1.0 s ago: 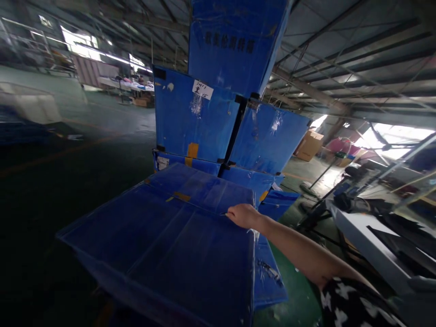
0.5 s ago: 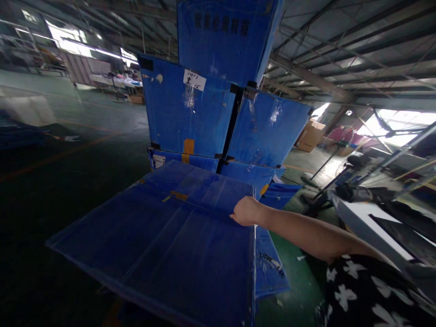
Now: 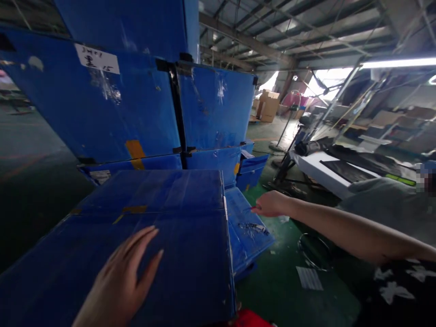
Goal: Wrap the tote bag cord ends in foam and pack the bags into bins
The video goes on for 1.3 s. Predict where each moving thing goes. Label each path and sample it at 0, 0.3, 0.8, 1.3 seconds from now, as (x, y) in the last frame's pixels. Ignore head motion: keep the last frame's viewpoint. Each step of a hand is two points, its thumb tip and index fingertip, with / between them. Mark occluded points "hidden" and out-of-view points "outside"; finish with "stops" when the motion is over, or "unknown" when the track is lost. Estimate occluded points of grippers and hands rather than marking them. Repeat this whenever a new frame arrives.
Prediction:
large blue plastic bin with flaps: (136, 245) (136, 245) (166, 222) (164, 235)
small thread snips: (254, 209) (247, 204) (235, 196) (225, 210)
left hand: (160, 253)/(160, 230) (213, 211)/(214, 209) (216, 204)/(209, 215) (214, 190)/(204, 205)
right hand: (250, 211)/(260, 212) (247, 200)/(248, 208) (235, 198)/(234, 204) (228, 210)/(229, 221)

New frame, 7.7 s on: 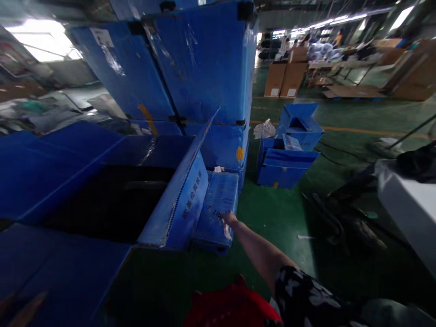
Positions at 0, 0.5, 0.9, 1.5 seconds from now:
large blue plastic bin with flaps: hidden (128, 212) (101, 225) (101, 220)

